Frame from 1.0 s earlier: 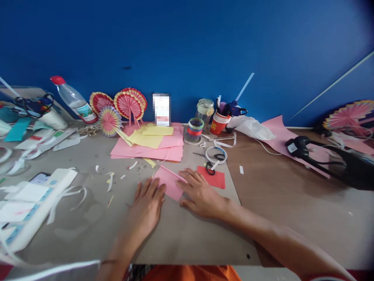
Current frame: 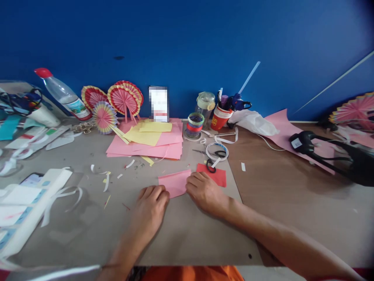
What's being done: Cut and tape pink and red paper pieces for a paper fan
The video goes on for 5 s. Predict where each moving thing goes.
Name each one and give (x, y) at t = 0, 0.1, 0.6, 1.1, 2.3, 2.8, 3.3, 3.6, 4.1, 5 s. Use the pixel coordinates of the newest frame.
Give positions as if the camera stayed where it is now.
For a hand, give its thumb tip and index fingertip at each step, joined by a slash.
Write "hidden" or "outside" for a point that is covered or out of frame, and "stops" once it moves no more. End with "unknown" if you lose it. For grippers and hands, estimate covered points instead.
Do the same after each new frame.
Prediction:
left hand: (166, 198)/(169, 198) (165, 196)/(168, 197) (164, 196)/(167, 197) (163, 194)/(167, 196) (164, 194)/(164, 199) (164, 195)/(165, 199) (166, 197)/(168, 202) (164, 198)/(167, 203) (163, 199)/(165, 202) (158, 199)/(169, 196)
right hand: (189, 188)/(190, 192) (187, 191)/(190, 192) (188, 189)/(189, 194) (189, 189)/(190, 192) (189, 187)/(192, 193) (190, 188)/(191, 193) (190, 191)/(191, 195) (191, 189)/(192, 194) (191, 190)/(191, 191) (201, 188)/(195, 190)

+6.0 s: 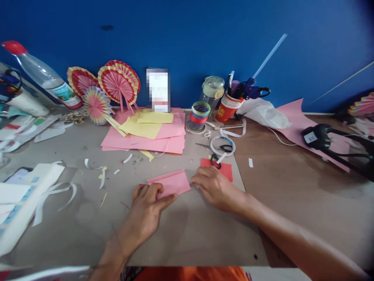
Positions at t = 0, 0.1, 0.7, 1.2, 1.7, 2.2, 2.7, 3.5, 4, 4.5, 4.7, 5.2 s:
left hand: (157, 199)/(176, 197) (158, 199)/(178, 196) (145, 208)/(165, 202) (156, 203)/(162, 199) (164, 196)/(167, 199) (162, 194)/(165, 197) (159, 191)/(158, 198) (150, 192)/(155, 192) (149, 192)/(154, 193) (136, 196)/(144, 191) (153, 200)/(161, 195) (164, 195)/(168, 198)
right hand: (199, 183)/(191, 187) (196, 188)/(186, 189) (193, 192)/(184, 192) (195, 193)/(186, 192) (191, 190)/(194, 195) (190, 186)/(193, 191) (189, 184)/(195, 188) (196, 181)/(194, 184) (192, 191)/(182, 189) (194, 191)/(188, 195) (193, 192)/(190, 196) (188, 191)/(191, 196)

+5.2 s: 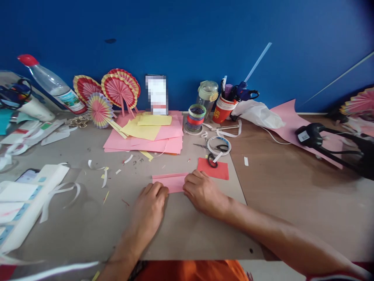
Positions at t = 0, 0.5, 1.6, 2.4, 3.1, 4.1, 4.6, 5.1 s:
small folded pink paper: (172, 183) (173, 184) (174, 184) (171, 182) (176, 182) (177, 178) (178, 177) (180, 177)
left hand: (164, 194)/(167, 196) (163, 193)/(168, 196) (158, 191)/(168, 192) (161, 193)/(173, 193) (143, 193)/(153, 193) (171, 165)/(173, 166) (168, 182)/(167, 187) (166, 179)/(168, 185)
right hand: (186, 189)/(189, 194) (186, 188)/(190, 192) (190, 184)/(188, 187) (187, 194)/(179, 189) (193, 190)/(189, 192) (189, 183)/(189, 187) (189, 182)/(189, 186) (196, 179)/(194, 183)

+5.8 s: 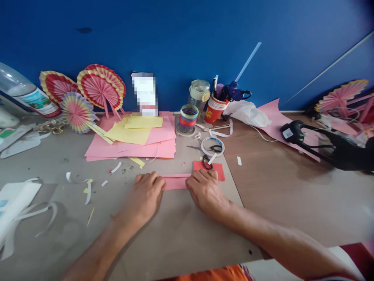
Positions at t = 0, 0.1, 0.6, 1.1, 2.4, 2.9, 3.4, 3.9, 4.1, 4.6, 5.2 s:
small folded pink paper: (175, 182) (176, 182) (176, 183) (175, 182) (169, 174) (184, 183) (186, 184) (184, 180) (181, 177) (179, 181) (179, 180)
left hand: (160, 185)/(163, 190) (160, 187)/(165, 191) (156, 190)/(167, 196) (157, 189)/(164, 196) (158, 178)/(156, 181) (179, 191)/(177, 189) (182, 192)/(186, 187) (177, 192)/(182, 193) (170, 183)/(173, 180) (167, 181)/(168, 179) (166, 177)/(165, 179)
right hand: (192, 183)/(191, 189) (192, 185)/(191, 190) (194, 189)/(195, 195) (196, 188)/(197, 195) (192, 180)/(188, 168) (188, 172)/(190, 176) (187, 175)/(193, 175) (191, 170)/(195, 172) (193, 169)/(197, 172) (191, 173)/(190, 175) (190, 173)/(190, 175)

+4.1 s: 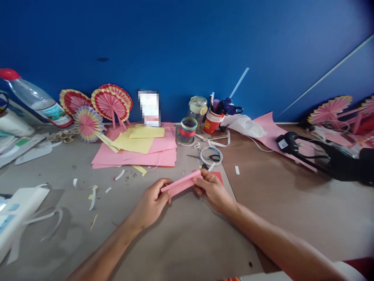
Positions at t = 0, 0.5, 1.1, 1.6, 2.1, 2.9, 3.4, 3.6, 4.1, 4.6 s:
left hand: (171, 190)/(174, 187) (169, 188)/(169, 186) (167, 184)/(167, 186) (165, 182)/(164, 190) (165, 182)/(164, 186) (162, 185)/(165, 185) (166, 186)/(167, 184) (168, 187)/(167, 182) (164, 185)/(164, 186) (165, 187)/(166, 190)
right hand: (193, 177)/(196, 180) (191, 181)/(190, 182) (190, 181)/(190, 183) (190, 180)/(192, 186) (191, 182)/(189, 183) (202, 184)/(195, 183) (201, 182)/(193, 182) (195, 181)/(191, 182) (193, 183)/(191, 183) (197, 188)/(195, 189)

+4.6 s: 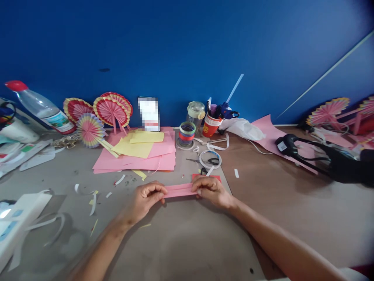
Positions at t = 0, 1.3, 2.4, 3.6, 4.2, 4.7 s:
small folded pink paper: (180, 190) (177, 186) (174, 184) (172, 195) (173, 194) (162, 186)
left hand: (164, 192)/(165, 195) (163, 190)/(163, 192) (169, 186)/(171, 188) (171, 189)/(169, 196) (174, 194)/(172, 200) (166, 186)/(163, 192)
right hand: (195, 192)/(194, 194) (192, 189)/(191, 190) (191, 193)/(190, 194) (180, 194)/(179, 191) (177, 193)/(178, 195) (208, 168)/(205, 168)

